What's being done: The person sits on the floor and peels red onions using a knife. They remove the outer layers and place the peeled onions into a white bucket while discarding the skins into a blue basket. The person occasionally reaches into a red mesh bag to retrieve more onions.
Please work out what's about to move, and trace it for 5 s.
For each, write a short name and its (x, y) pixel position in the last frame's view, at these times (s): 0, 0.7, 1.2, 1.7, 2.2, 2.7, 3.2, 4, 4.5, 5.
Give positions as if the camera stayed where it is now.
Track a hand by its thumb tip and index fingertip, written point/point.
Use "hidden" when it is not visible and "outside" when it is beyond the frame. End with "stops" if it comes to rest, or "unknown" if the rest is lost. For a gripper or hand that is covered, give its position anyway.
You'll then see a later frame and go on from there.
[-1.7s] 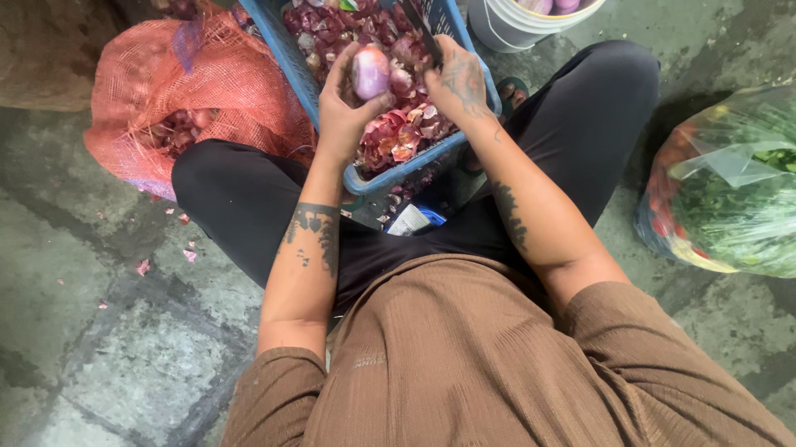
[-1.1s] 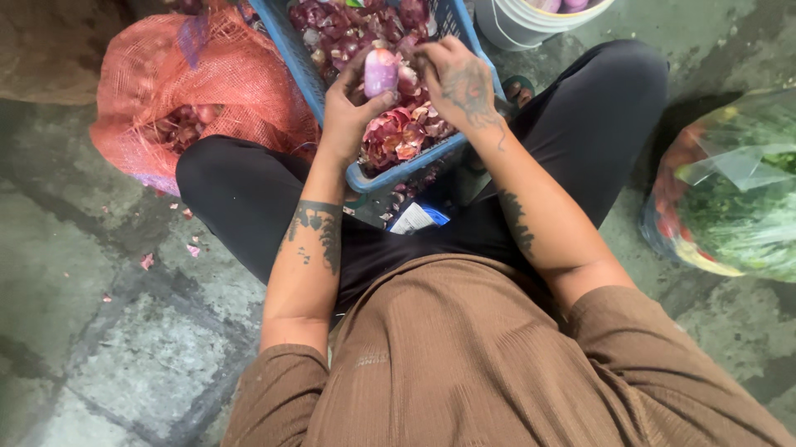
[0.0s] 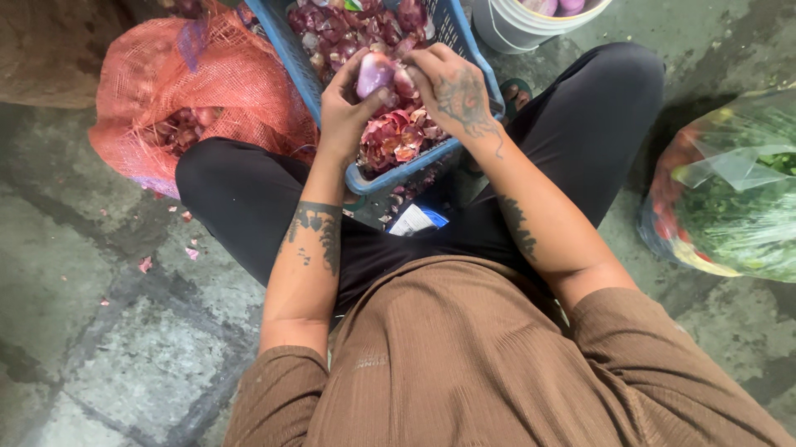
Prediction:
purple-red onion: (374, 75) (376, 75) (371, 74) (377, 75) (375, 74) (392, 88) (374, 73) stops
knife with blue handle: (402, 60) (406, 57) (400, 65) (404, 56) (401, 56) (435, 46) (398, 84) (406, 62) stops
left hand: (389, 92)/(369, 49) (389, 91)/(371, 52) (391, 92)/(366, 46) (396, 97)/(369, 49) (389, 95)/(367, 45) (402, 117)/(389, 58) (396, 98)/(363, 44) (399, 99)/(367, 47) (399, 98)/(363, 50) (396, 94)/(358, 48)
right hand: (411, 70)/(407, 55) (417, 67)/(418, 55) (410, 79)/(411, 70) (415, 68)/(417, 63) (414, 71)/(415, 63) (414, 57)/(426, 56) (410, 91)/(405, 76) (420, 72)/(417, 61) stops

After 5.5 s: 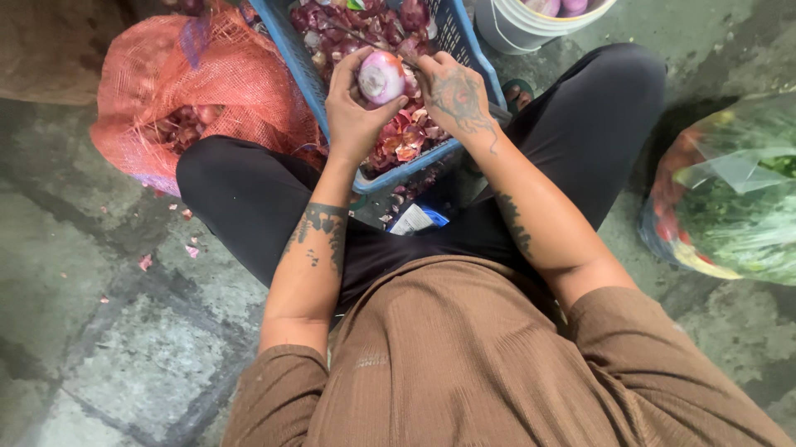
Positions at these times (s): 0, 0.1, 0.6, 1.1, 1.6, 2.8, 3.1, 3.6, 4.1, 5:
knife with blue handle: (405, 60) (407, 54) (414, 57) (436, 47) (407, 64) (415, 62) (434, 51) (395, 80) (398, 73) (428, 52)
right hand: (418, 73)/(420, 68) (416, 67)/(418, 62) (420, 68)/(423, 65) (421, 63)/(432, 44) (417, 74)/(419, 69) (409, 78)/(416, 46) (418, 60)/(421, 59) (408, 87)/(402, 67) (409, 83)/(408, 76) (406, 77)/(416, 50)

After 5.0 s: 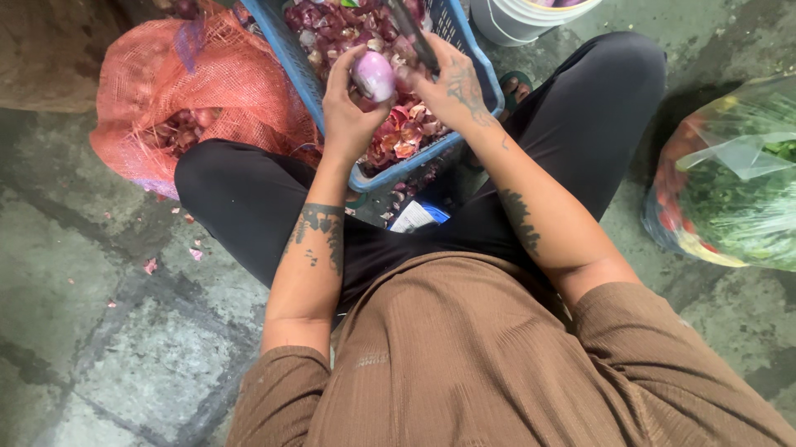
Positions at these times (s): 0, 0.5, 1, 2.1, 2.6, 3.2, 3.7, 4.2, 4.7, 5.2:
knife with blue handle: (423, 50) hidden hidden outside outside outside outside (361, 39) (358, 39) (346, 38)
red onion with orange-pink skin: hidden hidden hidden hidden hidden hidden (153, 75) (338, 57) (340, 61) (335, 51)
left hand: (394, 97)/(363, 45) (373, 87)/(329, 35) (105, 214)/(91, 208) unknown

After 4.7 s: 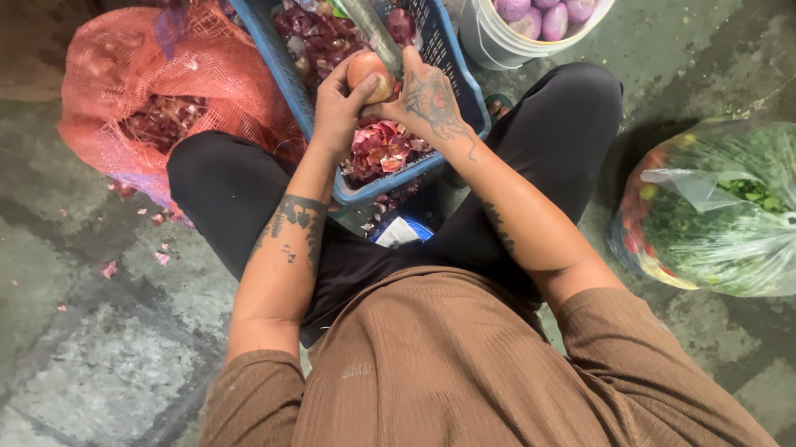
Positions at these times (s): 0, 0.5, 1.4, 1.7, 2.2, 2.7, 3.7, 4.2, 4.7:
knife with blue handle: (391, 56) (377, 54) (387, 81) (399, 63) (420, 52) (384, 53) (381, 37) (367, 46) (398, 48)
red onion with orange-pink skin: (369, 76) (364, 66) (327, 54) (366, 76) (342, 63) (361, 68) (377, 60) (324, 58) (345, 64)
left hand: (374, 77)/(371, 54) (372, 60)/(356, 37) (324, 47)/(316, 32) (351, 75)/(365, 60) (339, 71)/(335, 50) (366, 78)/(366, 51) (353, 59)/(361, 32) (293, 52)/(326, 49) (334, 70)/(345, 51)
right hand: (360, 113)/(405, 72) (367, 94)/(394, 72) (366, 108)/(376, 102) (378, 58)/(386, 38) (403, 69)/(401, 59) (370, 93)/(398, 64) (376, 82)/(391, 81) (371, 103)/(388, 61) (396, 61)/(398, 39)

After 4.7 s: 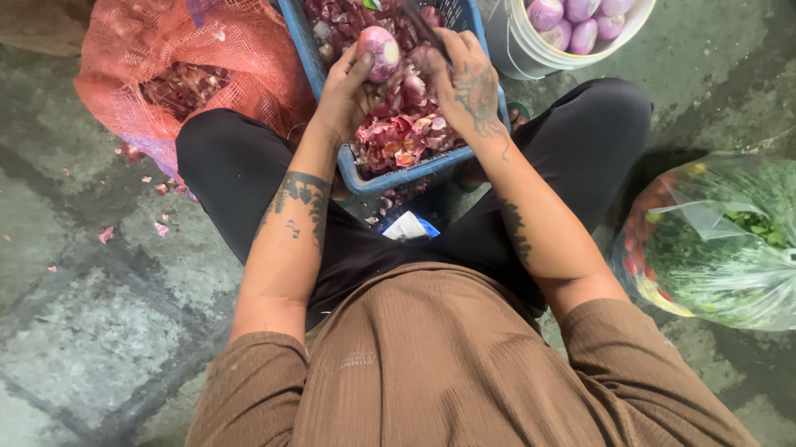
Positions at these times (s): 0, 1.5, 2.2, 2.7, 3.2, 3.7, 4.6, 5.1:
knife with blue handle: (435, 42) (417, 45) (410, 50) (429, 57) (415, 66) (439, 51) (407, 54) (408, 56)
red onion with orange-pink skin: (378, 53) (394, 63) (396, 67) (388, 68) (393, 79) (402, 81) (386, 54) (383, 55)
left hand: (367, 57)/(379, 40) (389, 70)/(389, 40) (385, 59)/(397, 50) (378, 66)/(388, 52) (397, 84)/(395, 64) (400, 82)/(408, 61) (389, 65)/(387, 41) (396, 75)/(380, 41)
right hand: (431, 55)/(436, 33) (430, 56)/(435, 53) (421, 61)/(431, 62) (415, 73)/(424, 48) (417, 75)/(422, 64) (435, 61)/(440, 47) (427, 65)/(425, 52) (422, 71)/(424, 57)

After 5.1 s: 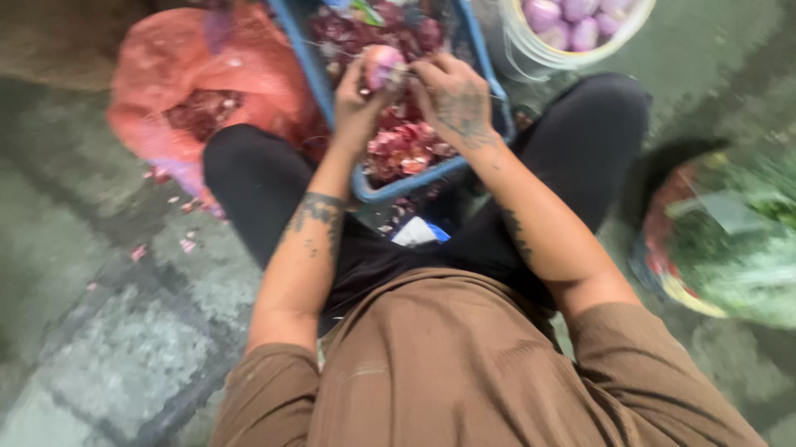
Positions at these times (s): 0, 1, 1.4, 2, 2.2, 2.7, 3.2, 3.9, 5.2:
knife with blue handle: (405, 68) (495, 38) (457, 87) (426, 77) (431, 73) (449, 68) (450, 57) (427, 71) (425, 67)
red onion with orange-pink skin: (383, 68) (468, 37) (429, 83) (400, 76) (400, 76) (402, 83) (391, 75) stops
left hand: (396, 87)/(379, 55) (410, 131)/(401, 131) (435, 101)/(430, 57) (415, 86)/(400, 58) (412, 85)/(397, 58) (416, 96)/(398, 62) (405, 90)/(383, 52) (401, 83)/(376, 58) (405, 83)/(384, 50)
right hand: (420, 82)/(421, 68) (496, 24)/(478, 39) (456, 58)/(440, 92) (434, 85)/(434, 75) (439, 81)/(438, 72) (438, 76)/(448, 54) (449, 71)/(454, 51) (433, 81)/(433, 78) (433, 74)/(434, 70)

